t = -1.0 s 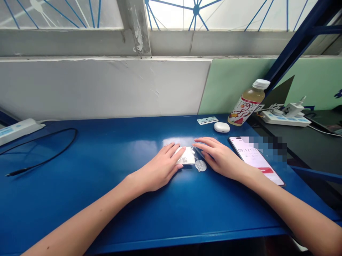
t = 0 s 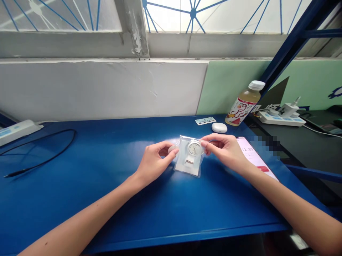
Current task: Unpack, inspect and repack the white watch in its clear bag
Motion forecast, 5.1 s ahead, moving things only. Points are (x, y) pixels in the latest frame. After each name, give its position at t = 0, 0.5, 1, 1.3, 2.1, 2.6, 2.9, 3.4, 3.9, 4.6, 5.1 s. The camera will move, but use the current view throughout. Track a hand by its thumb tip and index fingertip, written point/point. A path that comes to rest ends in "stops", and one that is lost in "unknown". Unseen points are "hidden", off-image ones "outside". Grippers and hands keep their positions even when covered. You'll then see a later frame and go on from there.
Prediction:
clear plastic bag with white card and round tag: (190, 156) (194, 162) (193, 161) (192, 160) (187, 159) (185, 159) (186, 158) (187, 158) (187, 158) (187, 160) (184, 157)
white wristwatch: (192, 151) (196, 157) (194, 158) (194, 156) (187, 154) (185, 155) (186, 154) (188, 154) (188, 154) (188, 155) (189, 157)
left hand: (179, 150)/(179, 154) (172, 152)/(176, 154) (177, 162)/(181, 161) (178, 160)/(180, 151) (182, 173)/(181, 144) (179, 174)/(178, 144) (181, 173)/(177, 142) (174, 158)/(173, 151) (180, 161)/(176, 140) (181, 172)/(182, 142) (180, 170)/(179, 147)
right hand: (200, 144)/(199, 143) (202, 144)/(199, 143) (198, 177)/(190, 145) (205, 175)/(196, 140) (198, 174)/(193, 141) (195, 175)/(189, 143) (196, 174)/(191, 143) (198, 173)/(192, 143) (198, 173)/(191, 141) (198, 168)/(191, 142) (200, 164)/(192, 143)

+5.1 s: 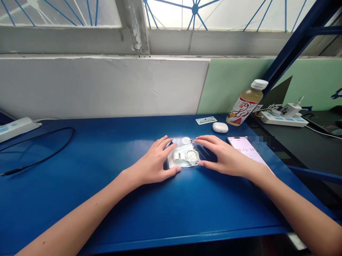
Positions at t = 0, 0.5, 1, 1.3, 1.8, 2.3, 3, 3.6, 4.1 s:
clear plastic bag with white card and round tag: (184, 156) (183, 157) (186, 144) (186, 152) (183, 152) (182, 155) stops
left hand: (180, 170)/(179, 146) (180, 169)/(177, 146) (178, 155)/(180, 139) (181, 168)/(174, 126) (179, 164)/(177, 142) (175, 165)/(172, 143) (180, 164)/(178, 145) (179, 165)/(178, 148) (180, 165)/(179, 143)
right hand: (200, 164)/(192, 142) (201, 173)/(193, 147) (204, 148)/(199, 150) (203, 147)/(204, 160) (195, 160)/(192, 140) (196, 161)/(190, 144) (191, 159)/(188, 146) (201, 153)/(187, 147) (199, 156)/(189, 151)

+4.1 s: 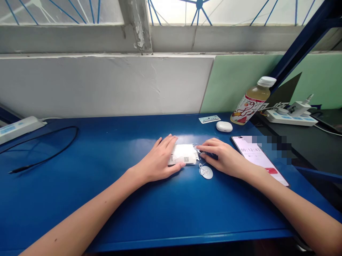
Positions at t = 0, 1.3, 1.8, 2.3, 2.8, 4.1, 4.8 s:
clear plastic bag with white card and round tag: (184, 154) (184, 154) (181, 149) (173, 149) stops
white wristwatch: hidden (203, 153) (214, 134) (207, 135) (184, 123) (179, 131) (182, 131)
left hand: (183, 165)/(182, 142) (185, 164)/(183, 148) (180, 159)/(178, 145) (181, 152)/(174, 122) (186, 146)/(191, 158) (184, 143)/(195, 154) (186, 148)/(198, 157)
right hand: (203, 155)/(193, 150) (199, 161)/(196, 155) (225, 133)/(215, 129) (218, 135)/(209, 130) (173, 116)/(180, 125) (179, 115)/(163, 123) (185, 116)/(165, 124)

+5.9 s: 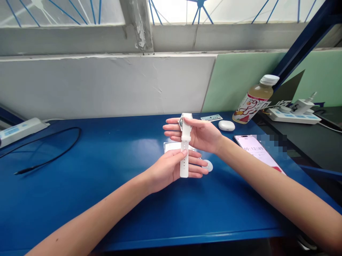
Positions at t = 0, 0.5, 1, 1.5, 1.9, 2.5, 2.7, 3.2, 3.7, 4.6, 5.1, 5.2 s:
clear plastic bag with white card and round tag: (177, 148) (177, 148) (177, 148) (177, 148) (177, 148) (177, 148) (177, 148) (177, 148) (177, 148) (186, 151) stops
white wristwatch: (186, 129) (185, 129) (194, 121) (185, 135) (188, 140) (187, 138) (186, 139) (186, 136) (197, 149) (208, 149) (206, 150) (205, 150)
left hand: (191, 149)/(202, 157) (190, 149)/(202, 158) (169, 130)/(191, 139) (193, 146)/(197, 149) (195, 148)/(201, 158) (194, 146)/(199, 155) (193, 146)/(198, 156) (188, 143)/(193, 150) (187, 153)/(193, 145) (187, 160)/(187, 146) stops
right hand: (182, 119)/(168, 121) (189, 114)/(172, 119) (196, 98)/(196, 108) (177, 119)/(174, 129) (187, 109)/(171, 113) (184, 112)/(168, 124) (185, 109)/(167, 123) (182, 111)/(168, 120) (205, 156)/(196, 144) (215, 155)/(211, 152) (213, 155)/(208, 151) (211, 155)/(206, 152)

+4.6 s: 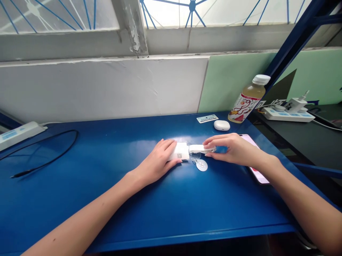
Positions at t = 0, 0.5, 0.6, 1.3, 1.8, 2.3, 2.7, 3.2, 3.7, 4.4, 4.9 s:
white wristwatch: (202, 149) (200, 150) (198, 150) (195, 151) (195, 151) (193, 152) hidden hidden hidden hidden hidden
left hand: (181, 160)/(181, 146) (183, 160)/(183, 147) (183, 160)/(183, 147) (184, 160)/(184, 146) (184, 160)/(184, 147) (185, 162)/(184, 148) (185, 161)/(184, 148) (186, 167)/(183, 146) stops
right hand: (209, 155)/(205, 152) (206, 155)/(202, 151) (205, 155)/(200, 151) (202, 153)/(197, 151) (202, 154)/(198, 146) (199, 154)/(195, 149) (200, 156)/(191, 145) (204, 154)/(192, 141) (203, 149)/(195, 143) (195, 166)/(192, 153) (196, 161)/(188, 154)

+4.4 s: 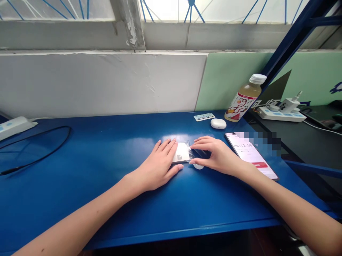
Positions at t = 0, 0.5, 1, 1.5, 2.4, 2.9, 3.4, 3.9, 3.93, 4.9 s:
clear plastic bag with white card and round tag: (181, 152) (180, 152) (180, 153) (180, 152) (184, 153) (188, 153) (189, 158) (188, 164) (189, 164) (189, 160)
white wristwatch: hidden hidden hidden hidden hidden (191, 147) (191, 153) (189, 157) (189, 157) (189, 154)
left hand: (184, 166)/(180, 144) (184, 166)/(181, 145) (183, 166)/(182, 145) (182, 163)/(180, 145) (180, 161)/(188, 148) (182, 155)/(183, 146) (178, 149)/(174, 153) (180, 157)/(181, 149) (179, 157)/(181, 149) (181, 178)/(182, 143)
right hand: (192, 163)/(189, 151) (192, 159)/(185, 152) (192, 161)/(184, 155) (189, 164)/(186, 161) (198, 149)/(190, 145) (199, 141)/(196, 141) (197, 141)/(191, 141) (194, 146)/(190, 146) (194, 146)/(190, 146) (197, 171)/(189, 141)

